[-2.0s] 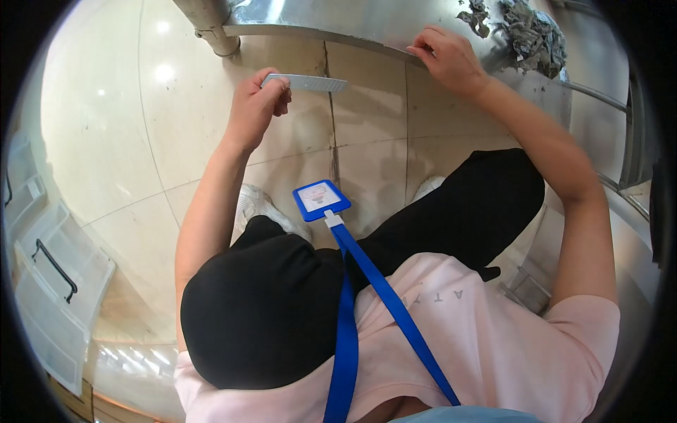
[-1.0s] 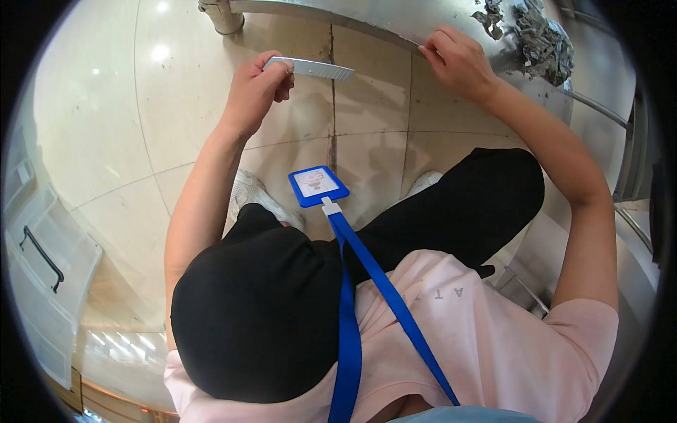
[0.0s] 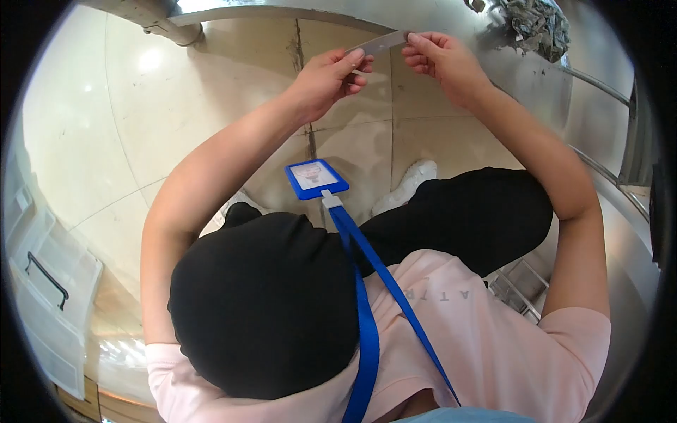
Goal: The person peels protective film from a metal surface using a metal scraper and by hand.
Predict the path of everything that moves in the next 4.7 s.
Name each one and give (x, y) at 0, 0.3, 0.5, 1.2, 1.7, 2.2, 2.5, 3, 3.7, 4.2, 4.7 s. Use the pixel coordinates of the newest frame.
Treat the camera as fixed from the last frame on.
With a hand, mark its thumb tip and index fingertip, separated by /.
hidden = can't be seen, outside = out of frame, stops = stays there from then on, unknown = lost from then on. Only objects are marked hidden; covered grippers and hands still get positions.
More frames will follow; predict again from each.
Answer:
flat metal scraper blade: (379, 43) (391, 44) (386, 41) (345, 29) (353, 44) (310, 68) (314, 69) (324, 42) (371, 37) (354, 30) (317, 22)
left hand: (360, 51)/(370, 60) (377, 55)/(388, 66) (371, 56)/(384, 66) (334, 52)/(349, 59) (338, 44)/(338, 55) (287, 66)/(285, 79) (291, 68)/(288, 82) (299, 45)/(304, 60) (348, 45)/(357, 56) (334, 44)/(344, 55) (300, 40)/(314, 49)
right hand: (411, 32)/(408, 47) (415, 32)/(416, 39) (406, 26)/(406, 34) (357, 8)/(359, 21) (373, 44)/(368, 48) (365, 23)/(380, 20) (355, 23)/(366, 21) outside (392, 32)/(396, 42) (374, 19)/(376, 33) (338, 6)/(347, 21)

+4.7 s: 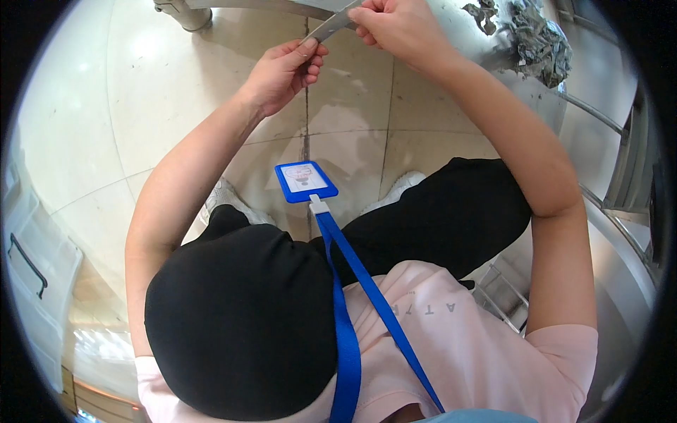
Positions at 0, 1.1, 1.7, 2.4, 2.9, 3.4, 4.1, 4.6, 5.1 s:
flat metal scraper blade: (332, 24) (319, 17) outside (480, 127) (282, 88) (312, 258) hidden hidden hidden
left hand: (311, 40)/(323, 51) (290, 18)/(296, 28) outside/(244, 2) (488, 193)/(459, 228) (250, 132)/(229, 145) (292, 304)/(277, 301) unknown
right hand: (358, 11)/(363, 27) (345, 14)/(347, 34) (322, 17)/(329, 0) outside unknown

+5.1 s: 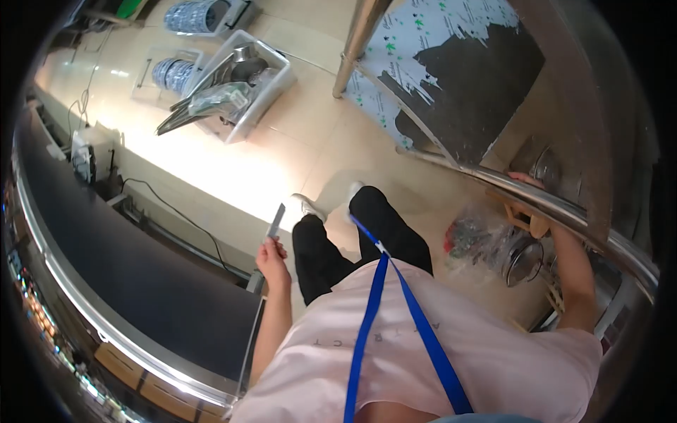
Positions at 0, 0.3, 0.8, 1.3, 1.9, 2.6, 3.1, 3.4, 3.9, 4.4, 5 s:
flat metal scraper blade: (276, 221) (326, 144) (375, 131) (356, 148) (373, 131) (386, 108) (394, 113) stops
left hand: (267, 237)/(277, 238) (316, 146)/(318, 153) (367, 129)/(366, 134) (357, 144)/(352, 149) (377, 134)/(373, 137) (402, 132)/(405, 130) (407, 137)/(409, 135) (409, 139)/(411, 136) (411, 139)/(414, 137) (409, 138)/(413, 136) (402, 137)/(406, 134)
right hand: (521, 198)/(514, 179) (511, 194)/(518, 176) (443, 176)/(446, 174) (400, 154)/(403, 154) (428, 154)/(429, 151) (411, 141)/(412, 141) stops

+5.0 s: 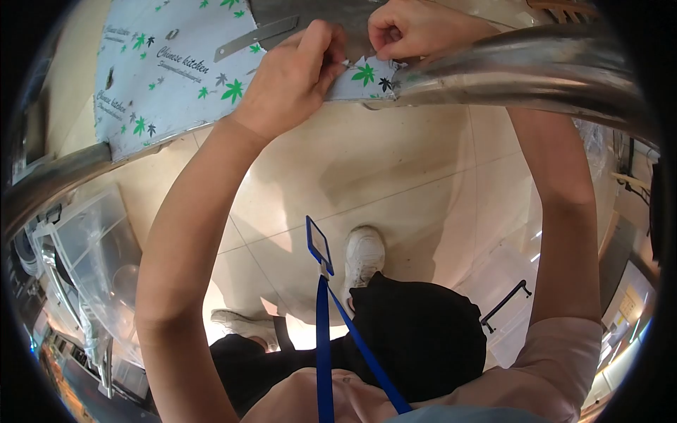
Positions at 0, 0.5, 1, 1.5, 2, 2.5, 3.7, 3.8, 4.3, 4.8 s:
left hand: (339, 66)/(335, 41) (369, 65)/(365, 35) (373, 59)/(365, 37) (375, 63)/(368, 40) (366, 76)/(362, 47) (366, 97)/(371, 70) (273, 83)/(270, 64) (293, 67)/(296, 50) (295, 64)/(306, 51) (295, 56)/(301, 45)
right hand: (391, 53)/(386, 51) (392, 53)/(382, 50) (405, 63)/(399, 51) (402, 60)/(396, 56) (399, 30)/(394, 32) (456, 47)/(448, 41) (354, 162)/(346, 148) (388, 148)/(381, 139) (433, 72)/(425, 74) (431, 76)/(424, 76)

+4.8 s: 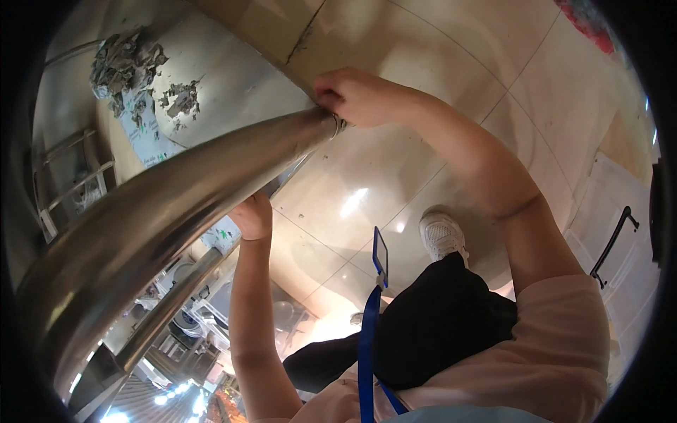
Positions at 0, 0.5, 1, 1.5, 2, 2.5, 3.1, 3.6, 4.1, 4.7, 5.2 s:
left hand: (245, 173)/(240, 168) (221, 206)/(218, 206) (214, 230)/(212, 225) (219, 208)/(215, 206) (208, 207)/(196, 202) (192, 194)/(191, 188) (202, 172)/(186, 156) (194, 179)/(181, 165) (198, 185)/(191, 173) (211, 186)/(203, 176) (209, 193)/(200, 182)
right hand: (321, 101)/(324, 101) (276, 215)/(272, 205) (248, 203)/(239, 189) (207, 153)/(215, 141) (211, 160)/(210, 149) (204, 151)/(210, 142) (205, 167)/(204, 160) (205, 168)/(209, 159) (207, 175)/(209, 170) (220, 183)/(218, 181) (229, 186)/(229, 183)

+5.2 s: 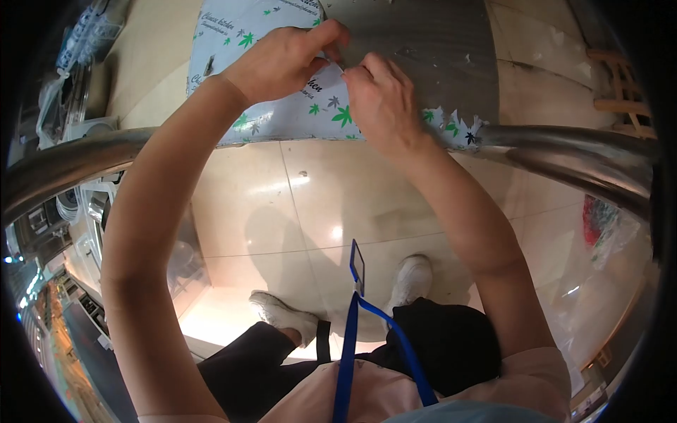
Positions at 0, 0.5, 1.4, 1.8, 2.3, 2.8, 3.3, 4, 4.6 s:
left hand: (321, 63)/(344, 43) (340, 72)/(349, 51) (337, 81)/(344, 61) (344, 82)/(350, 57) (348, 94)/(368, 64) (346, 86)/(359, 55) (334, 77)/(338, 51) (332, 93)/(350, 71) (325, 89)/(336, 61)
right hand: (357, 84)/(356, 82) (367, 86)/(365, 80) (372, 106)/(367, 97) (376, 93)/(373, 87) (368, 105)/(369, 104) (357, 95)/(362, 88) (361, 102)/(367, 98) (384, 114)/(388, 106) (377, 105)/(372, 76)

